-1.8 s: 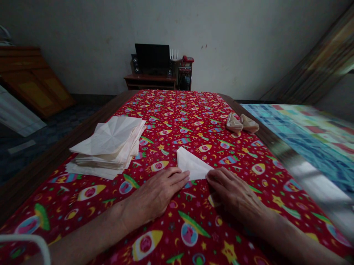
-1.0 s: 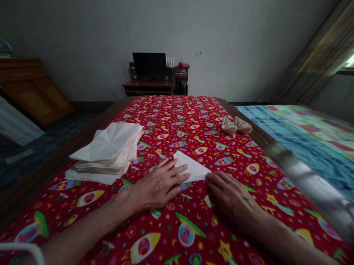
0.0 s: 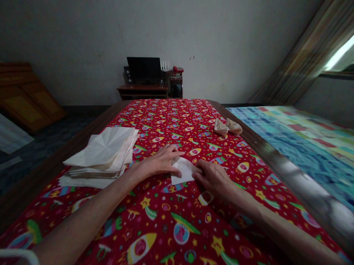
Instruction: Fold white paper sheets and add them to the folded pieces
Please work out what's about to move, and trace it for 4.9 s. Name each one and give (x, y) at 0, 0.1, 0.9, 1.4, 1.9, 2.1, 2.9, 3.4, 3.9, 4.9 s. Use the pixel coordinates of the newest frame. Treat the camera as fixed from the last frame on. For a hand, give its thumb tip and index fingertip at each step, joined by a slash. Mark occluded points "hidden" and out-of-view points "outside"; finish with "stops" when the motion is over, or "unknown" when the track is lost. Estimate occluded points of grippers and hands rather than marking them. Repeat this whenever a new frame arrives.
left hand: (180, 176)/(185, 155) (181, 175)/(183, 157) (178, 168)/(179, 153) (177, 168)/(177, 152) (178, 167)/(179, 153) (177, 166)/(178, 152) (175, 162)/(171, 163) (169, 165)/(169, 169) (169, 162)/(174, 156) (170, 163)/(174, 146)
right hand: (196, 174)/(197, 173) (197, 170)/(196, 170) (194, 160)/(190, 158) (191, 163)/(190, 161) (191, 164)/(189, 159) (188, 165)/(187, 156) (188, 162)/(191, 164) (192, 165)/(189, 166) (193, 162)/(190, 159) (190, 163)/(189, 159)

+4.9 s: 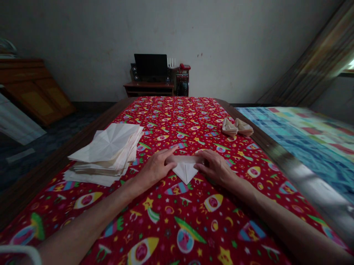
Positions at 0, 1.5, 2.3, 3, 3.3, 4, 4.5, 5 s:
left hand: (175, 163)/(180, 146) (184, 186)/(194, 170) (168, 180)/(173, 166) (175, 166)/(169, 161) (173, 167)/(174, 165) (179, 166)/(183, 166) (176, 171)/(177, 172) (175, 162)/(169, 168)
right hand: (196, 165)/(195, 160) (206, 185)/(191, 171) (206, 180)/(198, 171) (198, 167)/(199, 156) (198, 167)/(197, 156) (203, 166)/(202, 170) (204, 174)/(202, 177) (203, 163)/(207, 169)

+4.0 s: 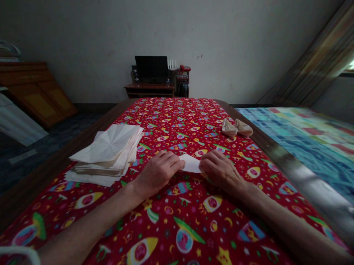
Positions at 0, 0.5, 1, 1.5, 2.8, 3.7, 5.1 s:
left hand: (179, 166)/(182, 166) (176, 171)/(177, 172) (175, 163)/(169, 169) (174, 164)/(172, 159) (189, 185)/(193, 170) (166, 173)/(171, 166) (184, 160)/(187, 153)
right hand: (202, 167)/(201, 170) (204, 174)/(202, 178) (203, 164)/(207, 169) (202, 163)/(206, 169) (194, 198)/(189, 169) (192, 172)/(193, 174) (195, 156)/(194, 154)

